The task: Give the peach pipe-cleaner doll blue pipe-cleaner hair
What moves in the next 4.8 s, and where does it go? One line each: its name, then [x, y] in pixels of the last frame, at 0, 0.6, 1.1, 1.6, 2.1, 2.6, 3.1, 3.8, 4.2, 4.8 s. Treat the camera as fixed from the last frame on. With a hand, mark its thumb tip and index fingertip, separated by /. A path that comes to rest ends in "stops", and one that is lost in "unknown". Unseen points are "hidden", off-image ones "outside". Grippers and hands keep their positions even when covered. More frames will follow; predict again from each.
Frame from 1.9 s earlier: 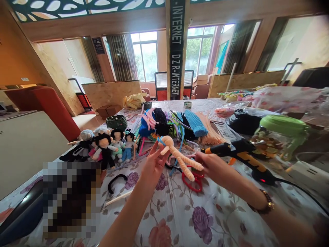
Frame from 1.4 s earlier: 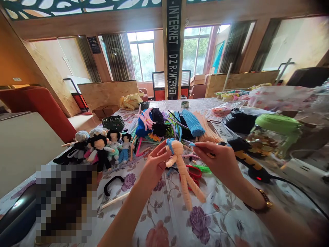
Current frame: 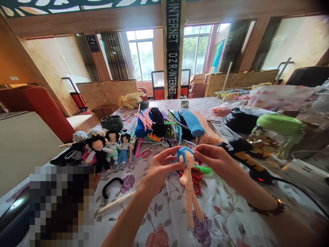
short blue pipe-cleaner hair strand: [190, 150] [195, 150] [188, 155] [187, 155] [187, 155] [190, 159] stops
left hand: [185, 164]/[182, 149] [186, 164]/[180, 147] [185, 165]/[179, 147] [187, 167]/[179, 148] [188, 169]/[180, 148] [189, 171]/[183, 150] [188, 167]/[183, 149] stops
right hand: [191, 152]/[192, 158] [196, 148]/[192, 152] [193, 156]/[192, 163] [192, 158]/[191, 164] [194, 158]/[193, 161] [200, 157]/[194, 149] [197, 167]/[193, 160] [193, 169]/[191, 158] [193, 169]/[192, 157] [193, 169]/[191, 154]

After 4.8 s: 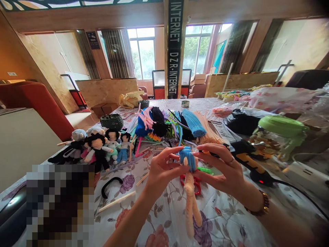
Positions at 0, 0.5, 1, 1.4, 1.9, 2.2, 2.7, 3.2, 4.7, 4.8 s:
peach pipe-cleaner doll: [189, 180] [190, 180] [189, 181] [187, 179] [187, 179] [187, 180] [186, 179] [191, 170] [189, 167] [190, 167]
short blue pipe-cleaner hair strand: [192, 160] [193, 161] [192, 160] [190, 159] [190, 159] [189, 160] [188, 159] [183, 154] [177, 158] [176, 159]
left hand: [190, 168]/[184, 150] [190, 168]/[184, 150] [189, 169]/[184, 150] [188, 166]/[183, 149] [187, 165]/[182, 148] [188, 166]/[183, 150] [187, 167]/[183, 150] [184, 161]/[177, 147] [173, 150]/[171, 147] [173, 150]/[172, 148]
right hand: [195, 170]/[194, 155] [194, 170]/[194, 155] [194, 170]/[193, 156] [192, 167]/[190, 155] [192, 167]/[190, 154] [192, 166]/[190, 155] [192, 166]/[189, 154] [195, 158]/[192, 148] [188, 161]/[183, 148] [188, 162]/[182, 148]

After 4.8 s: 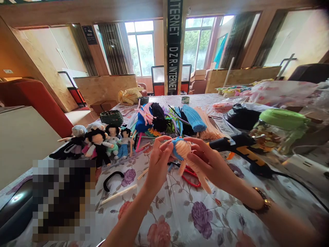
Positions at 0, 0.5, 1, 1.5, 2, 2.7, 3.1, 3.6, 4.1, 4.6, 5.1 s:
peach pipe-cleaner doll: [190, 160] [190, 160] [190, 160] [190, 161] [191, 160] [198, 165] [201, 166] [201, 165] [197, 164] [197, 167] [196, 166]
short blue pipe-cleaner hair strand: [176, 152] [177, 153] [177, 153] [177, 153] [177, 152] [184, 155] [188, 159] [187, 160] [183, 156] stops
left hand: [173, 143]/[172, 141] [174, 144]/[172, 142] [173, 145]/[172, 142] [174, 146]/[171, 142] [175, 147]/[171, 143] [175, 143]/[173, 142] [182, 149]/[181, 148] [181, 151]/[177, 144] [179, 149]/[175, 147] stops
right hand: [188, 154]/[182, 142] [188, 154]/[182, 142] [188, 155]/[182, 143] [188, 155]/[181, 143] [188, 154]/[181, 143] [192, 154]/[181, 147] [194, 157]/[182, 152] [195, 156]/[185, 153] [194, 150]/[190, 151] [191, 162]/[190, 160] [193, 159]/[191, 160]

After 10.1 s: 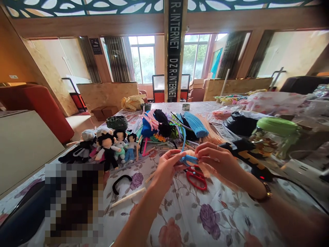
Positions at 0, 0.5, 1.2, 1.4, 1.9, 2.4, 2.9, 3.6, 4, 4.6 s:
peach pipe-cleaner doll: [202, 166] [201, 166] [199, 166] [194, 167] [194, 167] [196, 167] [196, 170] [198, 172] [197, 173] [165, 148]
short blue pipe-cleaner hair strand: [191, 158] [189, 159] [191, 149] [190, 148] [191, 148] [191, 148] [191, 150] [194, 153] [194, 154] [151, 142]
left hand: [186, 153]/[180, 153] [186, 153]/[180, 152] [192, 155]/[186, 143] [193, 156]/[188, 144] [195, 160]/[189, 144] [196, 162]/[187, 141] [195, 160]/[190, 145] [197, 163]/[192, 148] [196, 162]/[191, 149] [153, 144]/[150, 145]
right hand: [199, 158]/[198, 161] [197, 159]/[196, 161] [196, 154]/[197, 148] [195, 157]/[193, 146] [196, 158]/[192, 146] [199, 159]/[192, 152] [196, 160]/[188, 146] [199, 164]/[191, 149] [199, 163]/[193, 153] [194, 157]/[187, 155]

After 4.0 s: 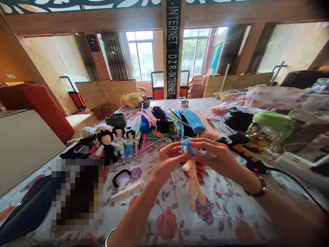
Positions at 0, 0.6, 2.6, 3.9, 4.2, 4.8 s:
peach pipe-cleaner doll: [192, 165] [162, 143] [175, 161] [181, 159] stops
short blue pipe-cleaner hair strand: [189, 148] [149, 137] [173, 142] [183, 141] stops
left hand: [190, 155]/[187, 143] [150, 140]/[148, 141] [170, 151]/[166, 134] [185, 152]/[178, 136] stops
right hand: [193, 156]/[188, 146] [190, 151]/[183, 149] [170, 130]/[169, 132] [185, 144]/[189, 150] [185, 144]/[188, 149] [185, 146]/[185, 139]

